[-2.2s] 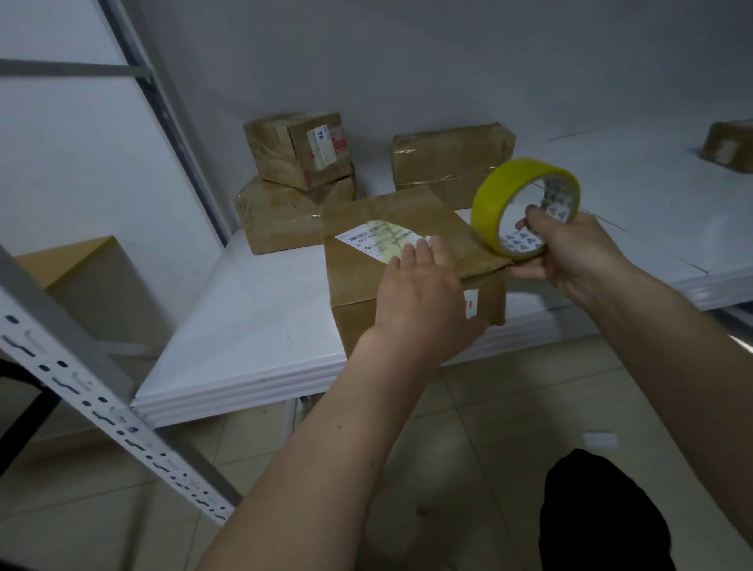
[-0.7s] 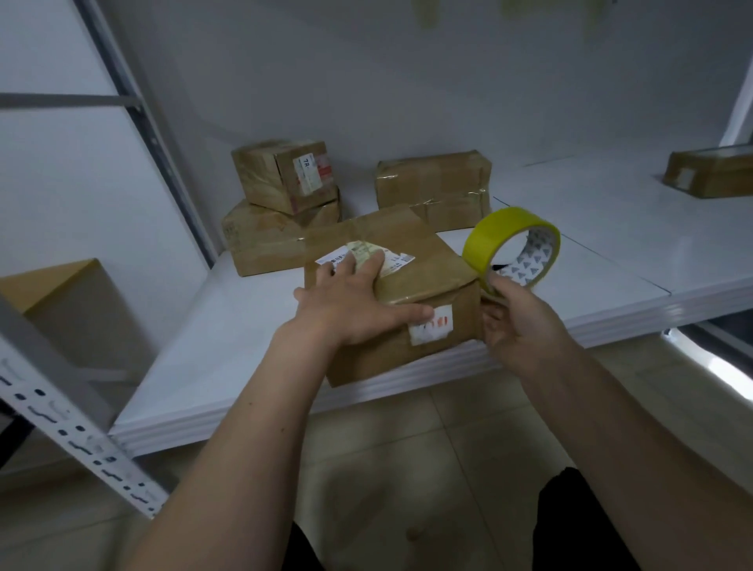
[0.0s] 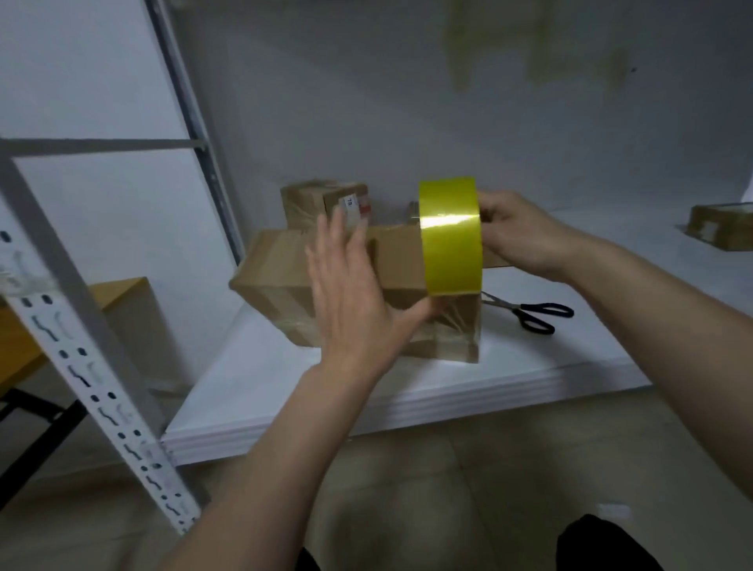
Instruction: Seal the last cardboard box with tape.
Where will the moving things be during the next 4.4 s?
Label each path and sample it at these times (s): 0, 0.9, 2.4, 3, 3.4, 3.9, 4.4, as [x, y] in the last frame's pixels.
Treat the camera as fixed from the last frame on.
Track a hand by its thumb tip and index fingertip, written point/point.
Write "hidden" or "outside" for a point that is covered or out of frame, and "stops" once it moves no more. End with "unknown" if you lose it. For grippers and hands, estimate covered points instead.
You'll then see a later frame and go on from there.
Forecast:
large brown cardboard box: [367, 288] [357, 312] [359, 328] stops
yellow tape roll: [451, 235] [460, 254] [443, 342] [440, 283] [431, 278] [439, 280] [444, 270]
left hand: [452, 288]/[364, 216] [485, 336]/[430, 256] [422, 338]/[407, 347] [445, 343]/[409, 338] [420, 325]/[410, 332] [447, 340]/[446, 331] [479, 362]/[471, 332]
right hand: [437, 228]/[419, 220] [454, 226]/[449, 224] [430, 320]/[425, 316] [426, 276]/[422, 270] [428, 273]/[427, 268] [433, 275]/[435, 276] [441, 265]/[439, 267]

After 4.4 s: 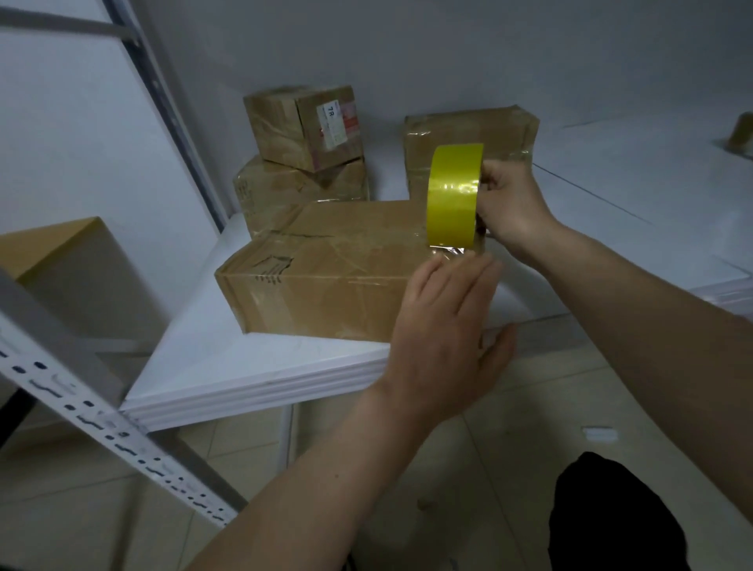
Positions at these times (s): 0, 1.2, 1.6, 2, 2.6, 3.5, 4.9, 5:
large brown cardboard box: [353, 268] [376, 265] stops
yellow tape roll: [454, 195] [452, 184] [457, 182] [459, 176] [439, 179] [440, 164] stops
black-handled scissors: [546, 251] [546, 251] [545, 242] [546, 242] [576, 210] [550, 235] [517, 219] [516, 218]
left hand: [500, 310]/[490, 273] [476, 206]/[480, 202] [496, 203]/[460, 191] [497, 201]/[462, 177] [473, 207]/[457, 190] [482, 206]/[447, 161] [472, 201]/[442, 163] [472, 198]/[439, 164]
right hand: [450, 189]/[447, 193] [463, 154]/[451, 137] [547, 253]/[560, 255] [554, 259]/[576, 258] [554, 254]/[562, 248] [577, 270]/[555, 259] [528, 257]/[550, 219] [530, 257]/[551, 216]

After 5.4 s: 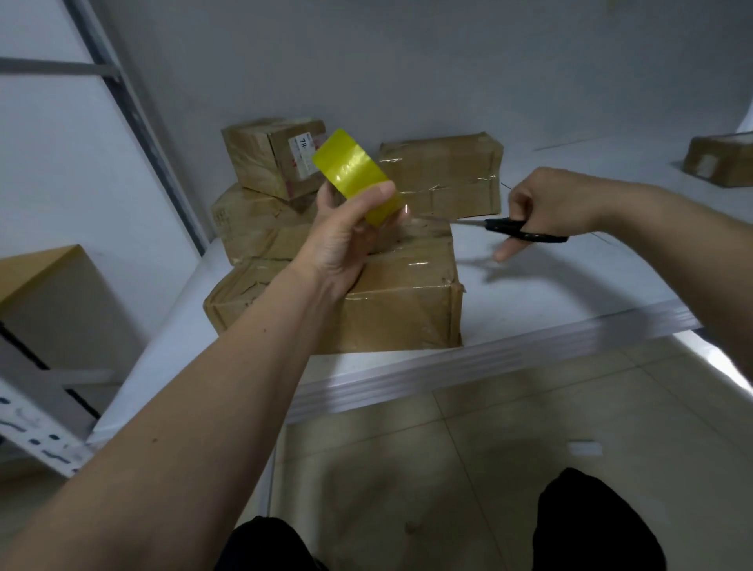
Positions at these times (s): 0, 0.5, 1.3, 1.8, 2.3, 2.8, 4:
large brown cardboard box: [344, 288] [344, 288] [344, 288] [344, 288] [344, 288] [344, 288] [373, 265]
yellow tape roll: [358, 178] [364, 185] [272, 205] [157, 303] [161, 324] [194, 322] [169, 339]
black-handled scissors: [492, 225] [521, 277] stops
left hand: [397, 195]/[367, 177] [402, 200]/[359, 179] [320, 244]/[292, 205] [191, 349]/[160, 291] [195, 365]/[130, 301] [217, 361]/[170, 331] [331, 291]/[285, 266]
right hand: [489, 264]/[528, 231] [525, 226]/[528, 232] [333, 251]/[329, 253] [207, 360]/[202, 354] [195, 391]/[206, 386] [207, 384]/[189, 391] [472, 247]/[466, 253]

